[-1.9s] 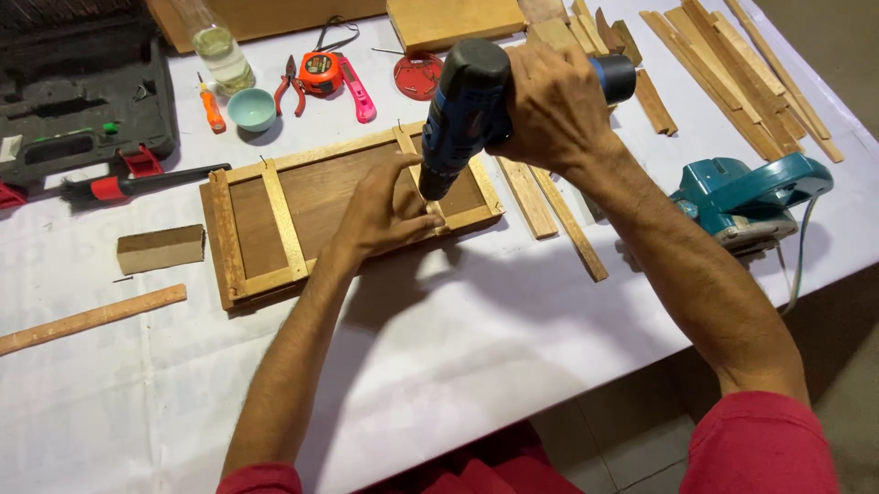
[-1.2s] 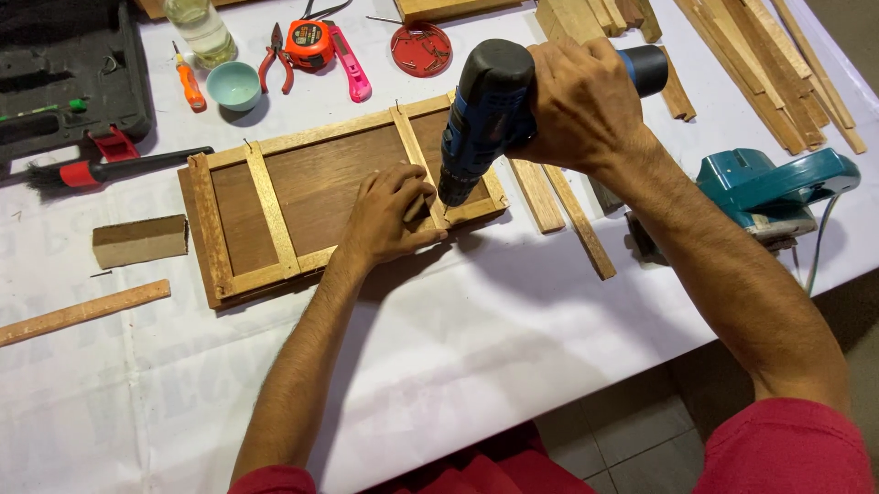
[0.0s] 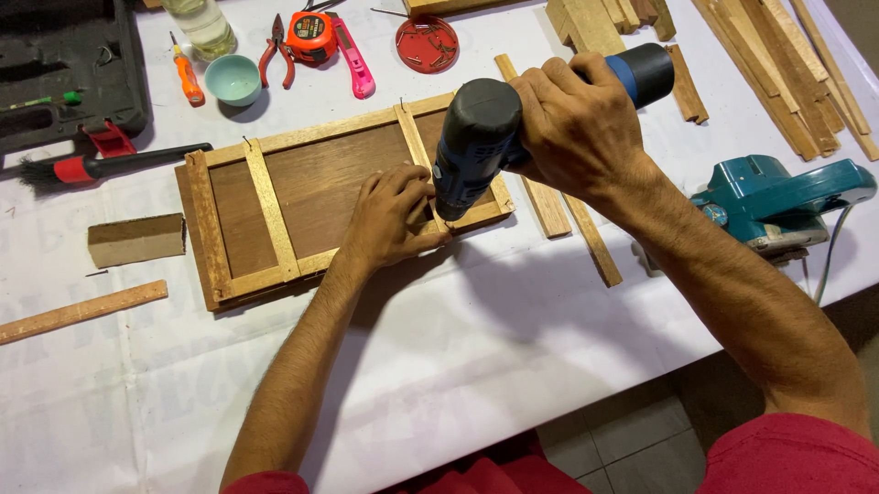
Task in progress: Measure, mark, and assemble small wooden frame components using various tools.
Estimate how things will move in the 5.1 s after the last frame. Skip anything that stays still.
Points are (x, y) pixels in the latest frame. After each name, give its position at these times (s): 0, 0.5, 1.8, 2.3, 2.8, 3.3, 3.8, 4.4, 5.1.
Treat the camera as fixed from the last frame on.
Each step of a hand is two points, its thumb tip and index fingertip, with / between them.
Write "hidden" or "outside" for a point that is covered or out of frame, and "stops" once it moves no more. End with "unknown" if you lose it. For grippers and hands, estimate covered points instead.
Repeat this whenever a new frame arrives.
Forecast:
blue cordless drill: (492, 134) (493, 139) (486, 140) (537, 83) (524, 94) (369, 125) (123, 55) outside (12, 13)
left hand: (448, 240)/(432, 192) (450, 241)/(432, 195) (455, 241)/(436, 197) (458, 257)/(441, 197) (440, 197)/(405, 139) (280, 171)/(200, 104) outside outside outside
right hand: (495, 129)/(521, 94) (497, 130)/(521, 97) (493, 138)/(516, 91) (536, 104)/(585, 46) (501, 153)/(537, 86) (376, 148)/(369, 153) (170, 132)/(196, 139) outside/(20, 75) outside/(46, 33)

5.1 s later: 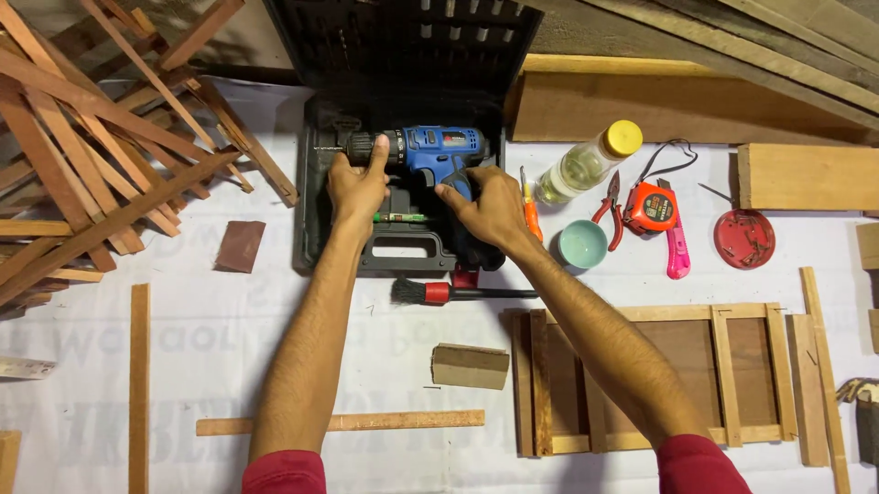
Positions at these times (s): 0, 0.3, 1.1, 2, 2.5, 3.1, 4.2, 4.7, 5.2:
black and red brush: (464, 292) (464, 292) (464, 292) (464, 292) (464, 292) (454, 300) outside outside outside
left hand: (384, 137)/(373, 156) (385, 140)/(364, 154) (524, 218)/(499, 231) (765, 356)/(744, 348) (555, 352)/(540, 347) (435, 317)/(421, 282) outside outside (769, 430)/(797, 416)
right hand: (440, 190)/(460, 182) (438, 191)/(461, 178) (555, 267)/(568, 257) (790, 387)/(779, 361) (606, 366)/(604, 337) (485, 313)/(491, 291) outside outside outside/(871, 476)

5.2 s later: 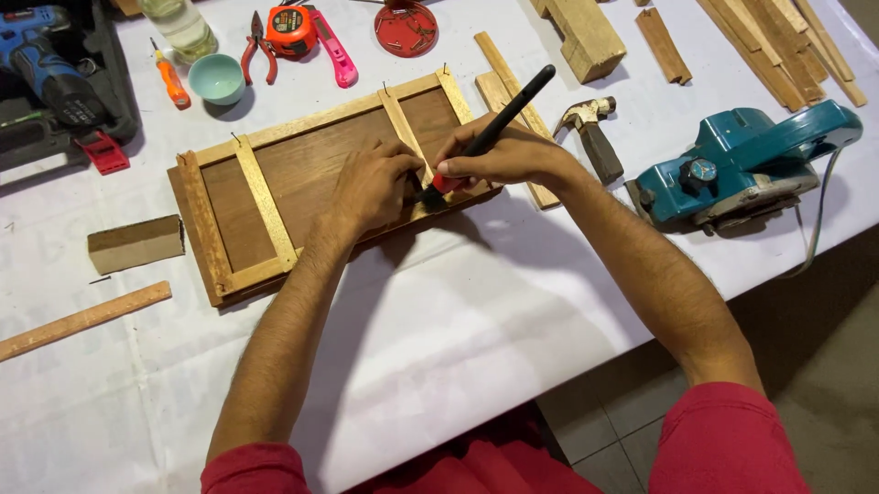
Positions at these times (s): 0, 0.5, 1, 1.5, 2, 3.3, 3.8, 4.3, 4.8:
black and red brush: (488, 137) (506, 106) (497, 136) (558, 99) (575, 150) (543, 114) (571, 83) (619, 140) (624, 162)
left hand: (405, 188)/(420, 167) (404, 182)/(420, 168) (397, 181)/(414, 169) (437, 181)/(439, 166) (523, 152)/(526, 136) (475, 157)/(474, 149) (486, 142)/(487, 126) (575, 154)/(584, 123) (499, 155)/(502, 122)
right hand: (443, 172)/(440, 171) (458, 145)/(460, 144) (468, 171)/(471, 169) (520, 135)/(533, 135) (553, 165)/(580, 148) (517, 141)/(526, 133) (534, 88)/(542, 80) (630, 151)/(602, 124) (557, 157)/(546, 122)

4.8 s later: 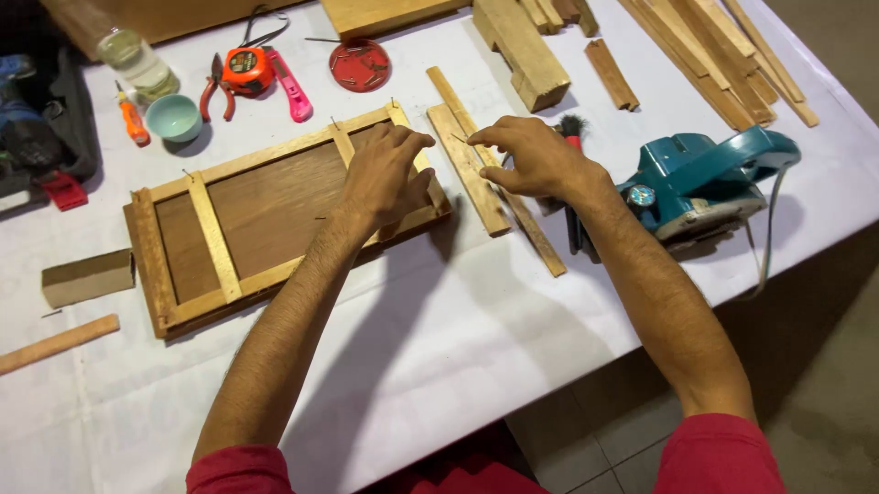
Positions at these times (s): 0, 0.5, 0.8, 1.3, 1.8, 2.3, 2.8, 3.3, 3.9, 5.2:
folded brown sandpaper: (88, 277) (88, 277) (88, 277) (88, 277) (88, 277) (88, 277) (88, 277) (71, 281) (42, 204) (343, 192)
left hand: (427, 175)/(428, 144) (363, 250)/(337, 202) (373, 248)/(348, 207) (373, 247)/(349, 206) (362, 252)/(345, 204) (209, 278)/(191, 245) outside (48, 314)/(15, 265) (10, 233)/(5, 215) (326, 217)/(325, 185)
right hand: (484, 175)/(472, 142) (370, 242)/(356, 205) (371, 246)/(362, 215) (372, 248)/(365, 216) (375, 249)/(365, 219) (269, 229)/(264, 205) (77, 293)/(59, 266) (87, 294)/(33, 262) (43, 213)/(20, 205) (364, 194)/(336, 180)

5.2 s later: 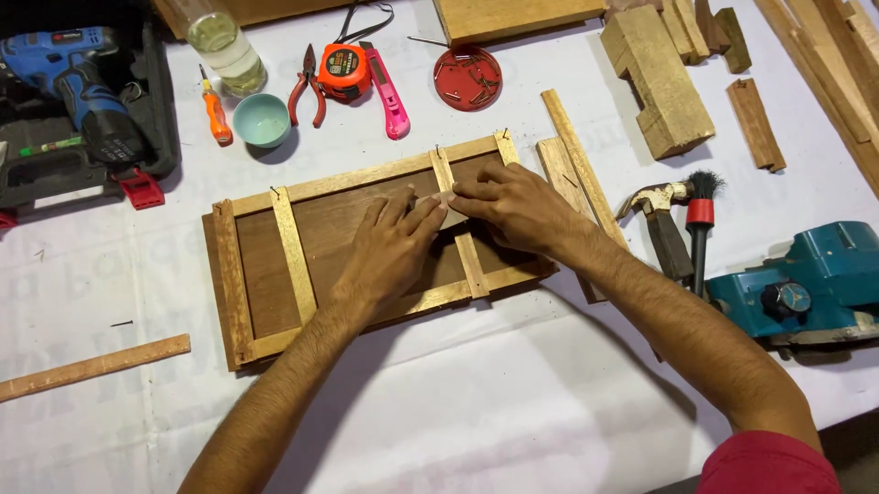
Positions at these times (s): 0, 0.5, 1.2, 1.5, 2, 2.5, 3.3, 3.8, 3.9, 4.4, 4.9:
folded brown sandpaper: (450, 210) (445, 181) (458, 249) (455, 223) (437, 176) (445, 200) (453, 224) (444, 164) (443, 161) (341, 212) (127, 282)
left hand: (435, 240)/(439, 204) (424, 208)/(436, 175) (425, 279)/(450, 255) (432, 256)/(444, 231) (415, 200)/(427, 175) (421, 229)/(435, 204) (431, 264)/(439, 232) (416, 195)/(431, 168) (415, 187)/(428, 163) (286, 253)/(283, 241) (57, 323)/(10, 301)
right hand: (479, 220)/(452, 201) (472, 203)/(450, 174) (487, 295)/(468, 248) (484, 252)/(463, 220) (460, 198)/(445, 167) (477, 228)/(454, 198) (480, 249)/(460, 222) (471, 184)/(449, 158) (473, 180)/(450, 155) (374, 227)/(378, 213) (124, 284)/(144, 264)

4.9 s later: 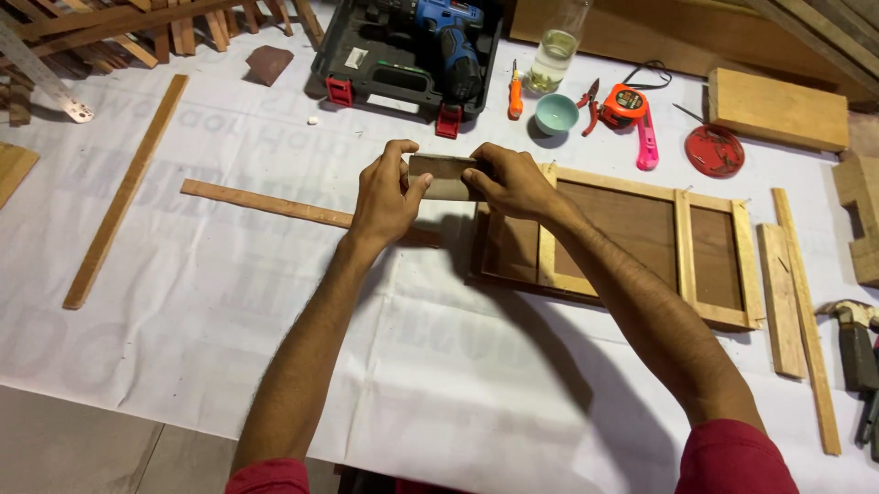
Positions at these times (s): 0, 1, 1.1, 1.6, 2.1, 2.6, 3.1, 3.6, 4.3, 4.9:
folded brown sandpaper: (444, 177) (446, 163) (443, 163) (425, 160) stops
pink utility knife: (646, 137) (646, 137) (646, 137) (646, 137) (646, 137) (675, 126) (725, 104) (748, 129) outside (681, 175)
left hand: (429, 176)/(418, 149) (453, 145)/(442, 128) (485, 146)/(475, 130) (646, 154)/(636, 138) (666, 165)/(632, 147) (684, 156)/(646, 144) (716, 139)/(693, 135) (751, 114)/(751, 104) (876, 108)/outside (667, 173)/(688, 150)
right hand: (466, 174)/(473, 170) (500, 150)/(514, 123) (541, 145)/(556, 124) (723, 173)/(746, 166) (671, 160)/(682, 154) (675, 133)/(680, 135) (715, 116)/(708, 118) (748, 126)/(742, 124) outside/(826, 152) (683, 217)/(653, 208)

